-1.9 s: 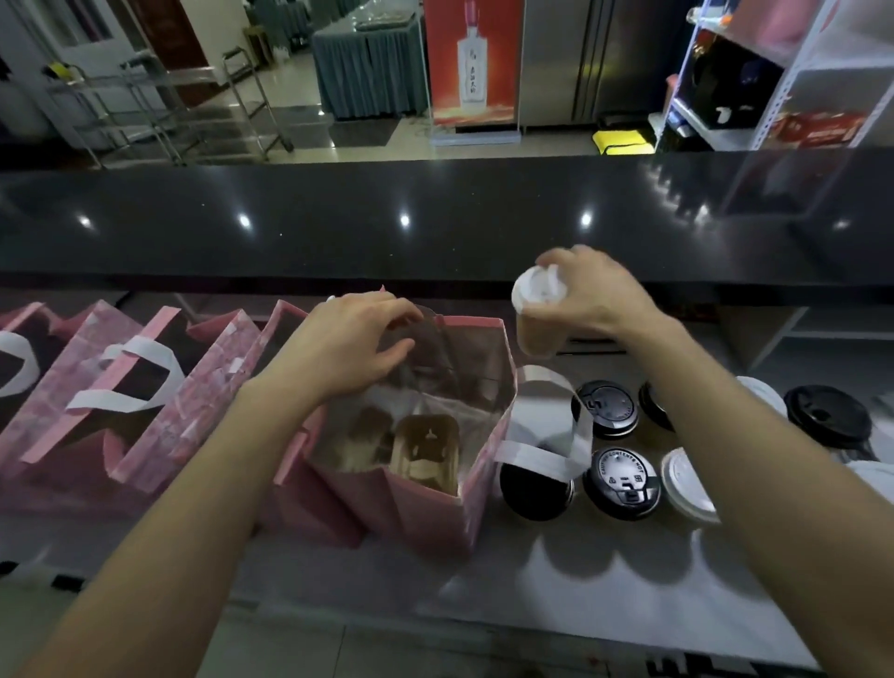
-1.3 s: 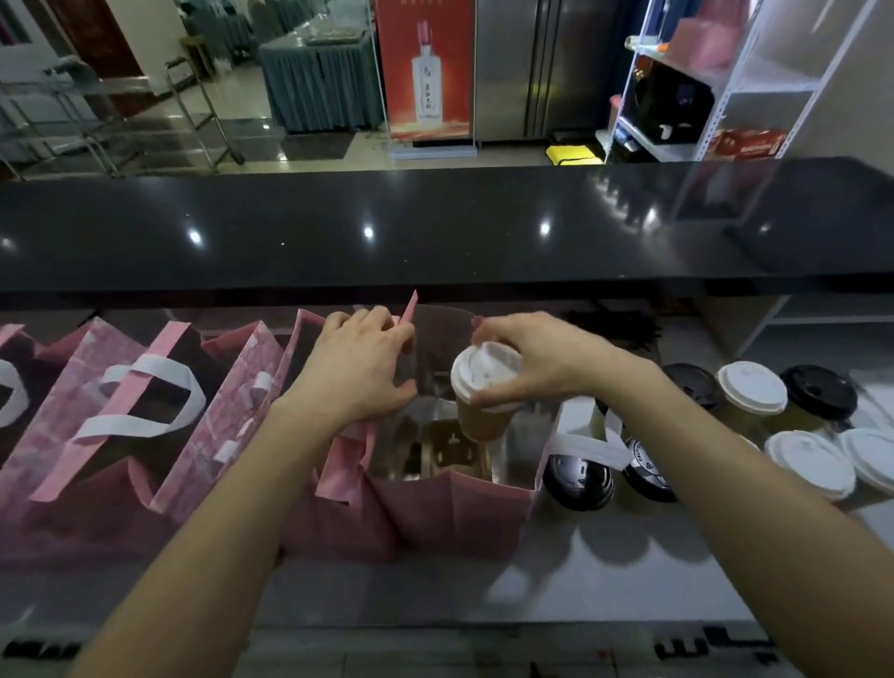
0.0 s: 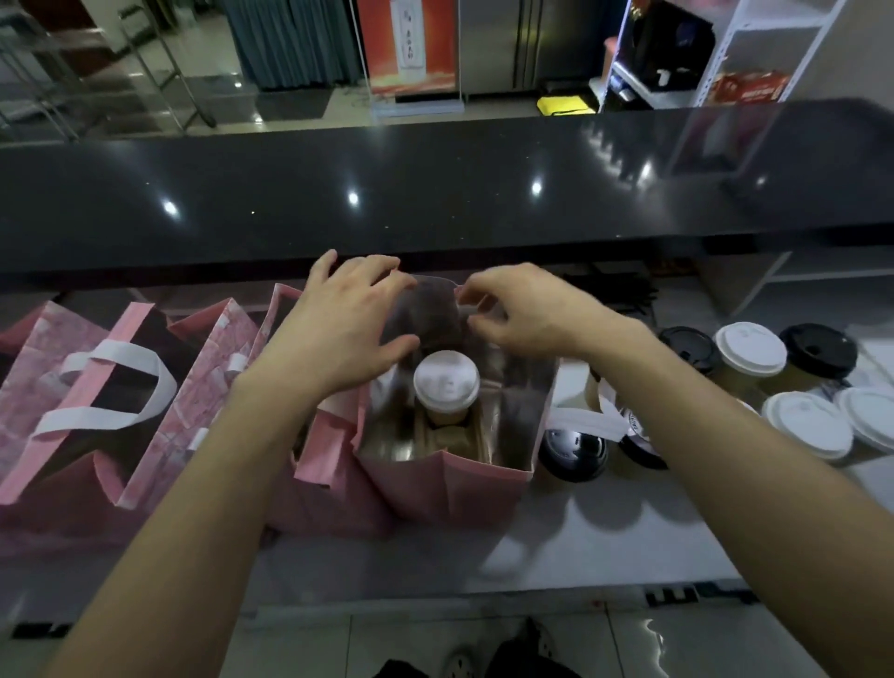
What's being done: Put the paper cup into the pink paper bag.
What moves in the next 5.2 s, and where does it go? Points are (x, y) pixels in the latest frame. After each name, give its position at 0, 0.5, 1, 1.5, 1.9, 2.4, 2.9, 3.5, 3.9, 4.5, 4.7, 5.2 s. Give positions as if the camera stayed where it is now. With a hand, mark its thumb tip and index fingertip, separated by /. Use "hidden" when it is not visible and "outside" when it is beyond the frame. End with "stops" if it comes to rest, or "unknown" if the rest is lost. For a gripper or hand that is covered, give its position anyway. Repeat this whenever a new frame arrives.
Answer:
paper cup with black lid: (573, 454) (573, 454) (565, 451) (617, 421) (525, 289) (478, 381) (458, 446) (443, 440) (448, 407) stops
pink bag with white handles: (450, 417) (439, 423) (438, 409) (438, 408) (463, 409) (473, 408) (482, 400) (476, 396) (464, 402) (472, 412) (480, 412) (464, 401)
left hand: (420, 337)/(415, 276) (592, 401)/(596, 368) (547, 380)/(554, 337) (559, 370)/(558, 329) (443, 387)/(423, 339) (440, 474)/(397, 338) (442, 486)/(403, 339) (441, 479)/(406, 335) (429, 429)/(415, 343) (431, 307)/(455, 290) (439, 305)/(462, 290) (654, 316)/(643, 280)
right hand: (472, 318)/(462, 305) (704, 397)/(665, 401) (563, 490)/(570, 415) (610, 445)/(615, 365) (526, 310)/(527, 227) (492, 424)/(447, 344) (486, 464)/(424, 408) (448, 462)/(426, 397) (519, 287)/(526, 288) (553, 332)/(603, 352) (572, 325)/(597, 336) (725, 343)/(722, 329)

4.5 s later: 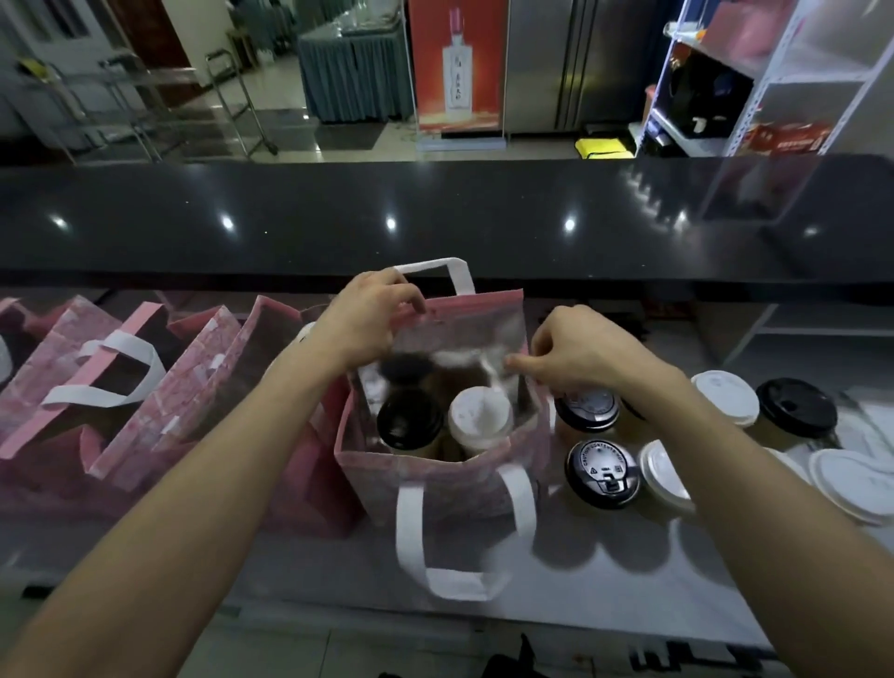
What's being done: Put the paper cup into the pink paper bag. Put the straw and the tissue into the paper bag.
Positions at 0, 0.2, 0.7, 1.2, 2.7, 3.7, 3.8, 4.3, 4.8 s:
wrapped black straws: hidden hidden hidden (871, 443) (812, 390) (841, 382) (844, 379) (874, 375) (855, 351)
left hand: (398, 328)/(422, 314) (405, 326)/(427, 314) (584, 353)/(580, 318) (765, 395)/(746, 362) (837, 366)/(830, 374) (864, 375)/(868, 384) (877, 374)/(870, 383) outside (884, 359)/(888, 359)
right hand: (501, 360)/(549, 384) (525, 356)/(548, 369) (662, 387)/(667, 373) outside (866, 433)/(865, 438) outside outside outside outside

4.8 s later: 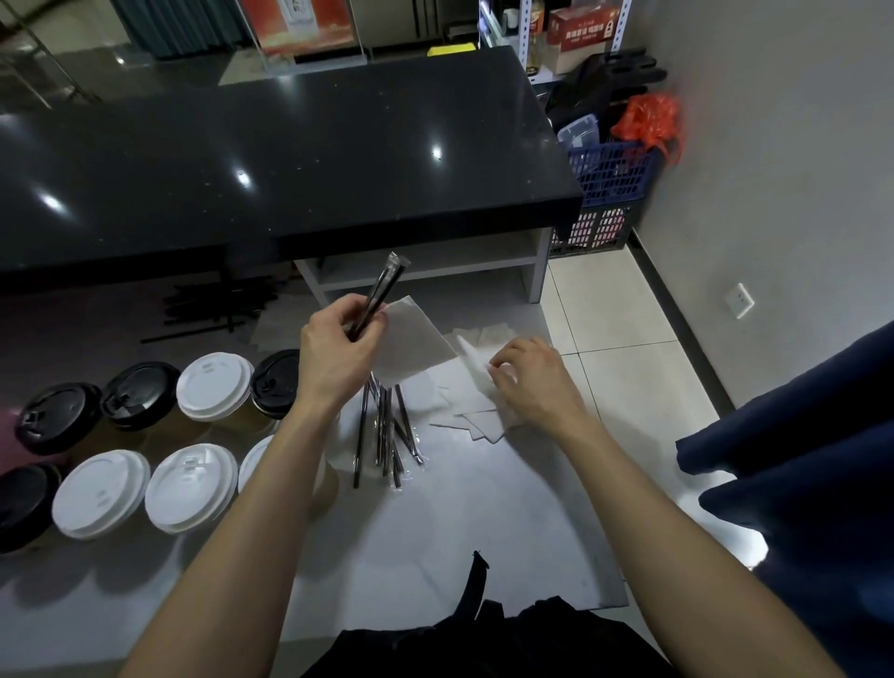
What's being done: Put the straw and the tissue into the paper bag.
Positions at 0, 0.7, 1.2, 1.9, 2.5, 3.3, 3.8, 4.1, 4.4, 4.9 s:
wrapped black straws: (372, 305) (408, 298) (368, 288) (372, 295) (365, 300) (380, 278) (343, 283) (217, 239) outside outside
white tissues: (409, 340) (449, 346) (410, 328) (416, 336) (406, 340) (439, 328) (360, 311) (232, 328) outside outside
white tissue: (478, 370) (471, 306) (475, 434) (488, 450) (488, 450) (488, 450) (488, 450) (488, 450) hidden hidden
left hand: (381, 313)/(386, 311) (424, 314)/(431, 312) (385, 301)/(392, 298) (387, 309)/(393, 309) (378, 310)/(385, 311) (414, 288)/(410, 279) (339, 266)/(352, 267) (224, 245)/(236, 256) outside outside
right hand: (493, 367)/(495, 367) (484, 304)/(474, 322) (501, 434)/(477, 428) (487, 352)/(491, 342) (476, 332)/(484, 321) (458, 307)/(455, 305) (368, 299)/(374, 306) (255, 300)/(270, 296) outside outside

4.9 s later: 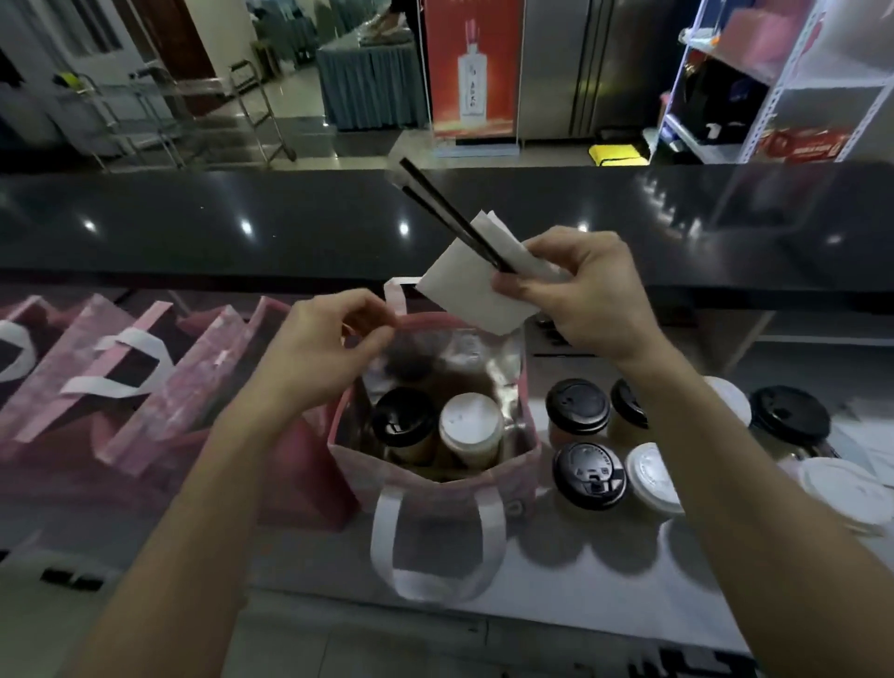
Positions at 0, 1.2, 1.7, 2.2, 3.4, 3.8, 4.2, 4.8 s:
left hand: (391, 335)/(397, 327) (362, 477)/(357, 379) (352, 452)/(361, 312) (349, 426)/(363, 316) (358, 417)/(379, 382) (366, 404)/(367, 373) (369, 392)/(373, 354) (370, 376)/(370, 371)
right hand: (494, 280)/(500, 257) (516, 379)/(517, 370) (524, 450)/(516, 400) (510, 402)/(506, 367) (514, 440)/(510, 380) (507, 395)/(516, 372) (516, 389)/(518, 350) (529, 383)/(509, 372)

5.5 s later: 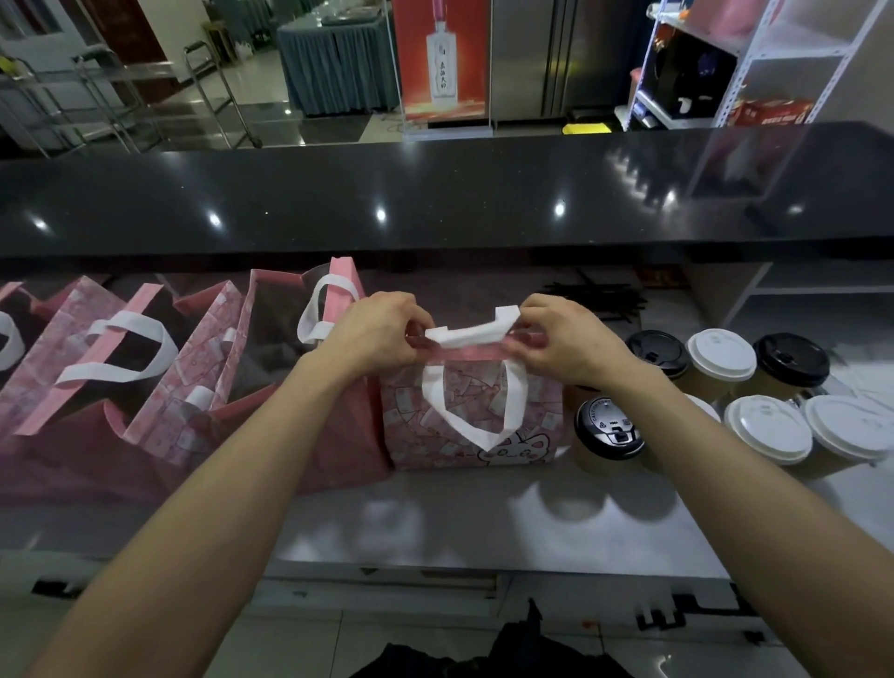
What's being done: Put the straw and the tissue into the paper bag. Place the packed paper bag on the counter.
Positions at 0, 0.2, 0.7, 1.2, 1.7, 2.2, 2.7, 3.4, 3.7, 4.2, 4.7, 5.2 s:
pink bag with white handles: (472, 401) (472, 401) (479, 406) (464, 408) (468, 406) (474, 407) (471, 403) (433, 444) (390, 522) (429, 474) (406, 452) (741, 219)
left hand: (438, 351)/(434, 338) (416, 348)/(419, 334) (409, 353)/(416, 349) (393, 351)/(391, 343) (454, 343)/(467, 299) (447, 355)/(449, 345) (395, 354)/(412, 342) (342, 334)/(364, 304) (346, 453)/(355, 436) (433, 551)/(410, 423) (419, 503)/(397, 371) (597, 343)/(595, 189)
right hand: (500, 343)/(506, 338) (486, 354)/(502, 336) (476, 362)/(487, 333) (473, 349)/(480, 340) (532, 356)/(516, 339) (535, 350)/(527, 356) (530, 353)/(521, 354) (521, 405)/(519, 417) (444, 486)/(479, 463) (456, 544)/(517, 425) (453, 519)/(521, 376) (666, 344)/(749, 198)

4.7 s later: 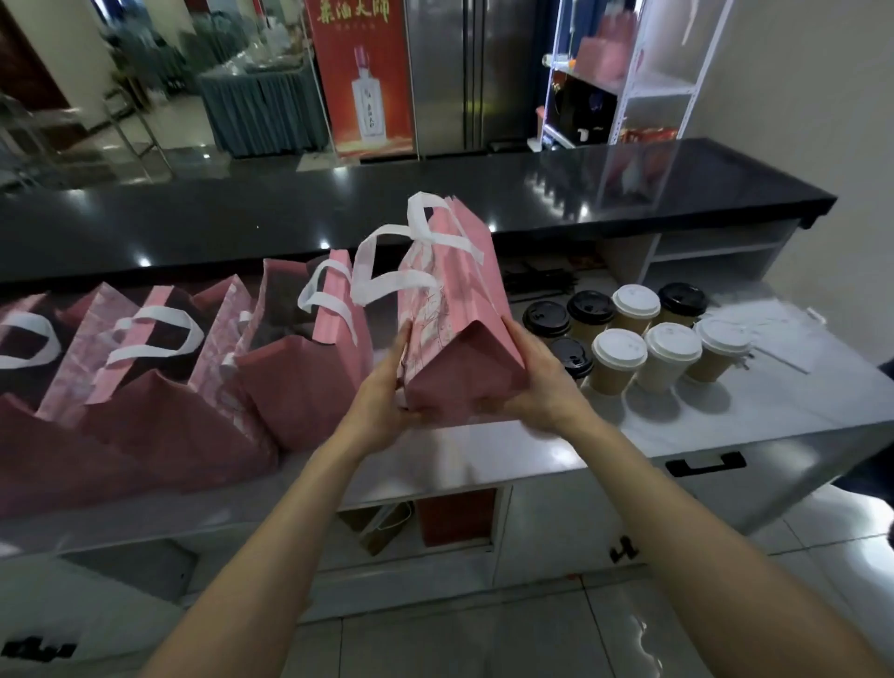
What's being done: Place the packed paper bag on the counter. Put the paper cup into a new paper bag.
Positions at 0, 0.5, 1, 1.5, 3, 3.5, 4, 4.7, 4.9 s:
pink bag with white handles: (457, 319) (615, 170) (760, 114) (767, 118) hidden hidden (684, 128) stops
pink bag with white handles: (300, 356) (300, 356) hidden hidden (322, 353) (322, 359) (352, 353) (432, 339) (431, 338)
left hand: (439, 420)/(412, 318) (551, 281)/(537, 175) (685, 204)/(662, 137) (708, 188)/(679, 132) (336, 304)/(299, 304) (263, 336)/(297, 322) (322, 339)/(330, 315) (374, 292)/(376, 280) (384, 283)/(385, 276)
right hand: (471, 412)/(503, 312) (595, 269)/(629, 174) (727, 183)/(733, 127) (736, 179)/(738, 130) (371, 312)/(373, 295) (368, 342)/(360, 297) (397, 341)/(391, 330) (513, 277)/(491, 258) (531, 296)/(518, 275)

